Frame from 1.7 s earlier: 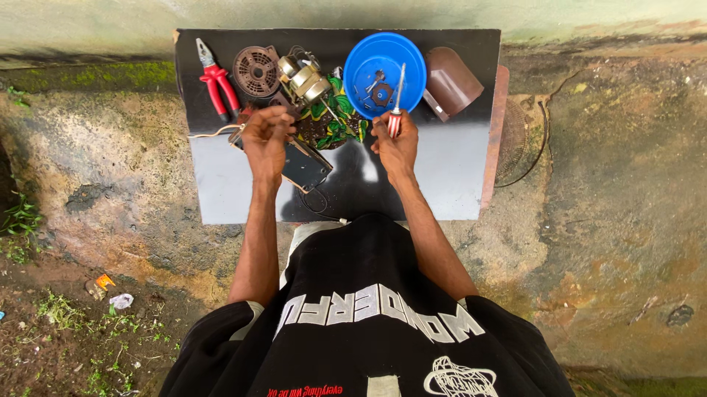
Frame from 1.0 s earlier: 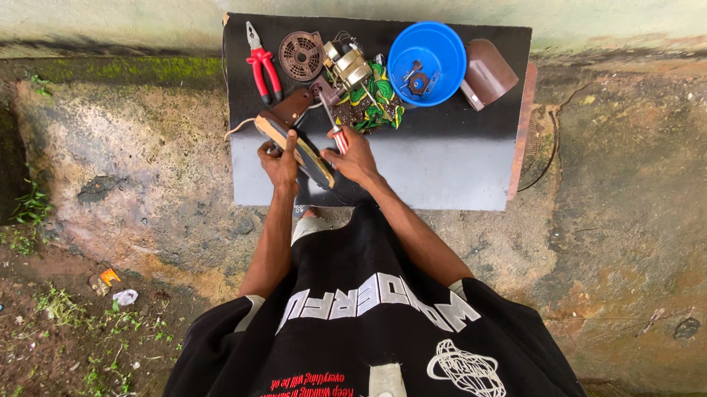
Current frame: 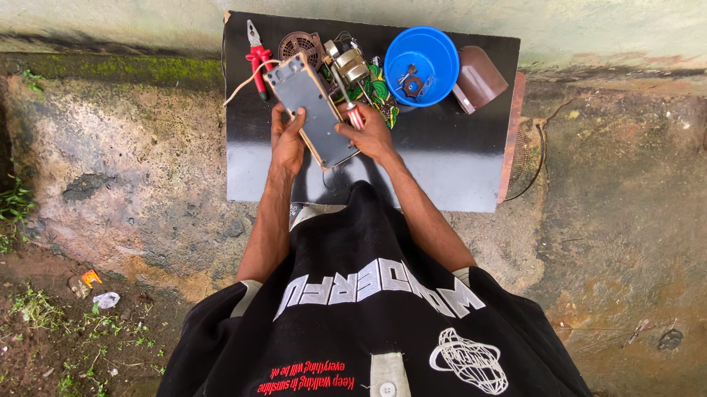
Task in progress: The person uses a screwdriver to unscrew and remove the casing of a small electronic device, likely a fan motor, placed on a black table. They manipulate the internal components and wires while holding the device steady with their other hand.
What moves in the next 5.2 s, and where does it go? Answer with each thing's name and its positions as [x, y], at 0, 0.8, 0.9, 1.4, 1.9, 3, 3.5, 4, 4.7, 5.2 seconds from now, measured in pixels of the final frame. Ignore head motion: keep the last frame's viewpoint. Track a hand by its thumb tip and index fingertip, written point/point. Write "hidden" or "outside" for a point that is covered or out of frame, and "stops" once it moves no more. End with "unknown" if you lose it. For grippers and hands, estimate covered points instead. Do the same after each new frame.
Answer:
red and white handled screwdriver: [352, 111] [371, 126] [370, 127] [364, 130] [359, 133] [339, 152] [351, 145] [353, 141] [347, 144] [338, 150]
dark grey rectangular cover plate: [314, 111] [310, 91] [310, 91] [310, 88] [310, 90] [304, 99] [308, 100] stops
brown fan base housing with circuit board and cord: [309, 114] [306, 93] [306, 93] [306, 91] [306, 93] [300, 102] [305, 103] stops
left hand: [302, 111]/[291, 104] [314, 108]/[287, 83] [317, 106]/[288, 81] [319, 104]/[288, 82] [320, 106]/[289, 84] [314, 114]/[297, 101] [313, 111]/[315, 105] [311, 108]/[316, 101] [310, 109]/[315, 101] [316, 112]/[315, 100]
right hand: [335, 128]/[339, 112] [373, 133]/[377, 118] [366, 128]/[373, 116] [360, 131]/[368, 120] [357, 138]/[362, 128] [353, 152]/[341, 148] [349, 137]/[360, 136] [346, 142]/[359, 134] [345, 145]/[351, 137] [334, 152]/[349, 129]

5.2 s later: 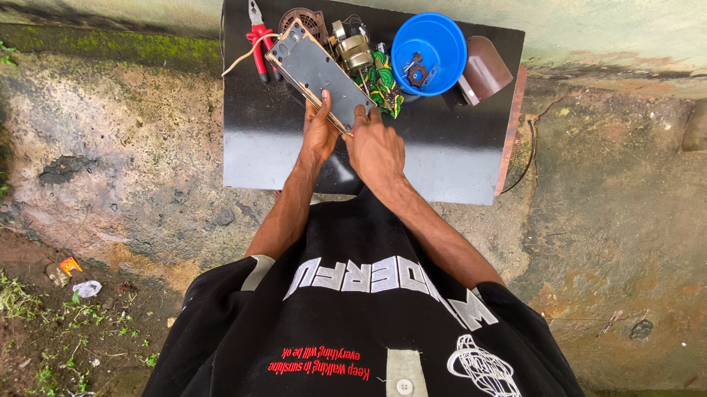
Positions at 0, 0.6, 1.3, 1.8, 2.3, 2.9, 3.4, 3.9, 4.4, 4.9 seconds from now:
red and white handled screwdriver: [350, 133] [353, 138] [365, 126] [361, 131] [360, 133] [357, 134] [362, 125] [365, 132] [361, 127] [362, 127]
right hand: [346, 135]/[362, 111] [355, 138]/[349, 130] [357, 130]/[379, 124] [363, 126]/[376, 130] [358, 131]/[378, 136] [358, 135]/[354, 127] [350, 128]/[371, 104] [352, 149]/[364, 99] [362, 129]/[362, 103] [355, 121]/[367, 105]

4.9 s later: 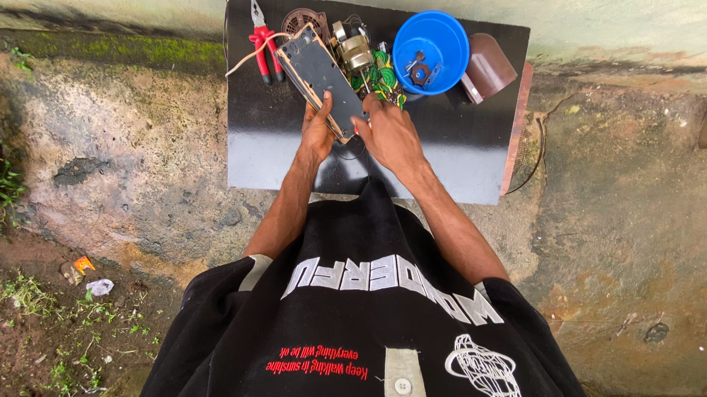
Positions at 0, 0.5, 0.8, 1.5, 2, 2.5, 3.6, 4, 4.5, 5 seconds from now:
red and white handled screwdriver: [360, 129] [365, 131] [367, 131] [365, 129] [372, 127] [377, 126] [408, 93] [412, 92] [457, 81] [434, 89]
dark grey rectangular cover plate: [323, 82] [324, 80] [324, 81] [324, 80] [327, 77] [332, 75] [351, 74] [345, 107] stops
brown fan base housing with circuit board and cord: [317, 85] [318, 83] [318, 84] [318, 84] [322, 81] [326, 78] [345, 76] [339, 95] stops
left hand: [326, 96]/[325, 90] [327, 94]/[328, 91] [326, 94]/[326, 89] [327, 96]/[327, 91] [328, 91]/[329, 86] [328, 90]/[331, 87] [336, 72]/[345, 90] [357, 67]/[358, 65] [391, 72]/[395, 69] [311, 82]/[306, 81]
right hand: [353, 124]/[366, 107] [354, 135]/[369, 105] [352, 136]/[369, 100] [362, 132]/[365, 109] [364, 123]/[374, 114] [373, 127]/[382, 120] [417, 94]/[422, 91] [415, 98]/[426, 93] [463, 90]/[465, 95] [424, 105]/[425, 94]

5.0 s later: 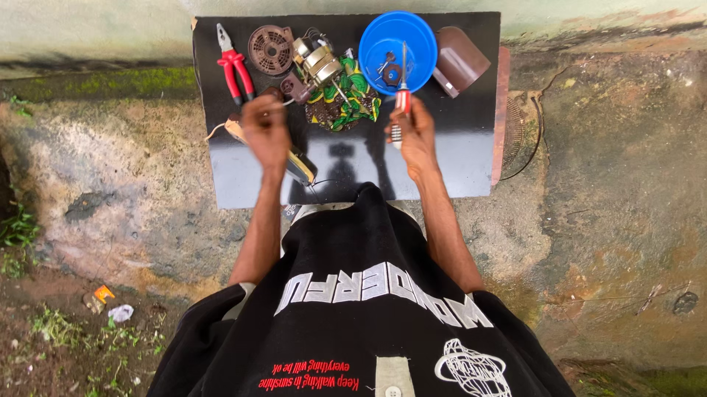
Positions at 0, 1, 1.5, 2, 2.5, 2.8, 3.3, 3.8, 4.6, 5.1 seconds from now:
red and white handled screwdriver: [402, 97] [302, 108] [348, 119] [343, 127] [329, 133] [336, 126] [338, 123] [321, 130] [321, 136] [330, 132]
dark grey rectangular cover plate: [289, 161] [195, 157] [220, 129] [234, 121] [234, 118] [234, 120] [233, 120] [232, 124] [232, 127] [231, 130]
brown fan base housing with circuit board and cord: [285, 149] [204, 153] [221, 129] [232, 121] [233, 119] [232, 121] [231, 121] [231, 125] [231, 128] [230, 131]
left hand: [279, 104]/[274, 103] [274, 139]/[268, 123] [305, 136]/[270, 93] [309, 135]/[278, 98] [308, 132]/[277, 99] stops
right hand: [394, 114]/[394, 102] [288, 131]/[294, 112] [354, 120]/[360, 101] [345, 127]/[352, 113] [333, 140]/[329, 126] [332, 119]/[364, 121] [334, 130]/[353, 104] [327, 145]/[315, 109] [322, 147]/[316, 118] [329, 124]/[339, 99]

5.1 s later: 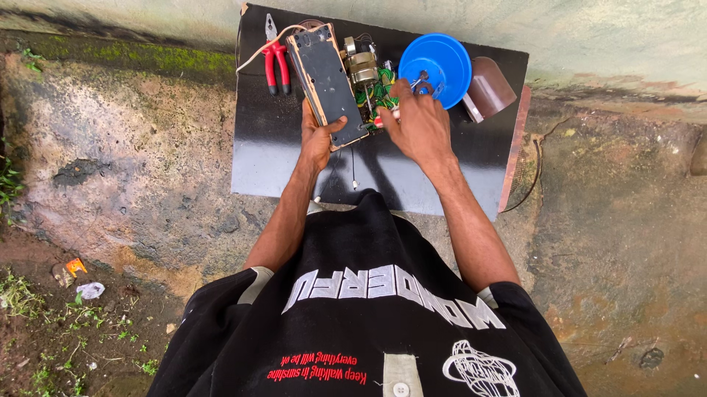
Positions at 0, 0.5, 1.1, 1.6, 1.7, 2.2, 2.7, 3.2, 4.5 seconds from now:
red and white handled screwdriver: [381, 120] [380, 124] [381, 116] [378, 114] [380, 111] [382, 117] [381, 129] [382, 126] [421, 102]
dark grey rectangular cover plate: [329, 86] [329, 85] [329, 85] [328, 86] [328, 86] [329, 86] [330, 86] [330, 87] [327, 105]
left hand: [345, 122]/[323, 90] [345, 120]/[324, 90] [346, 120]/[324, 88] [344, 122]/[322, 90] [344, 121]/[323, 91] [346, 121]/[324, 91] [347, 122]/[324, 90] [345, 121]/[325, 93] [340, 128]/[326, 120]
right hand: [382, 112]/[395, 90] [373, 109]/[401, 91] [376, 122]/[384, 90] [377, 122]/[381, 87] [365, 115]/[386, 78] [370, 123]/[389, 85] [384, 115]/[398, 99] [375, 136]/[386, 109] [419, 103]/[429, 95]

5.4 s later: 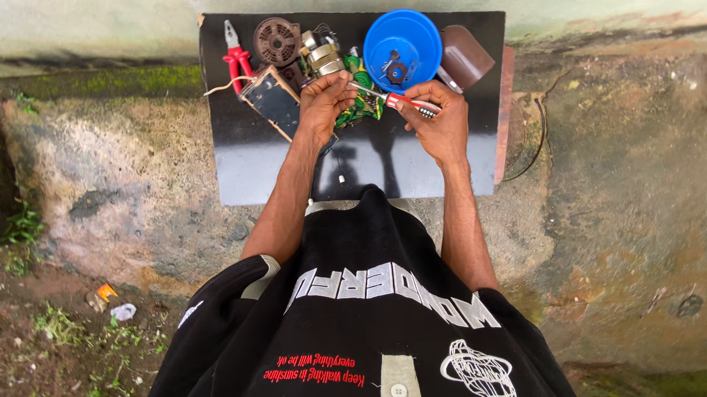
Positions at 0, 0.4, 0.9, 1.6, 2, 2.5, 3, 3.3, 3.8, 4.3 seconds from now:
red and white handled screwdriver: [395, 101] [429, 104] [438, 89] [301, 105] [292, 101] [293, 97] [332, 80] [324, 83] [327, 81] [330, 87]
dark grey rectangular cover plate: [274, 104] [274, 104] [274, 104] [280, 118] [283, 113] [287, 122] [313, 104] stops
brown fan base housing with circuit board and cord: [277, 97] [277, 97] [277, 97] [280, 118] [280, 121] [279, 126] [282, 124] [281, 124] [286, 111] [286, 111]
left hand: [345, 74]/[351, 79] [384, 75]/[382, 87] [378, 65]/[380, 64] [257, 113]/[253, 111] [260, 107]/[267, 107] [258, 108]/[254, 93] [254, 110]/[255, 95] [253, 113]/[257, 103] [247, 125]/[252, 117] [251, 128]/[258, 120]
right hand: [397, 104]/[405, 99] [428, 118]/[438, 100] [438, 99]/[449, 87] [284, 128]/[302, 104] [276, 127]/[294, 97] [273, 123]/[288, 104] [304, 97]/[322, 90] [297, 102]/[314, 92] [299, 96]/[315, 84] [302, 96]/[321, 90]

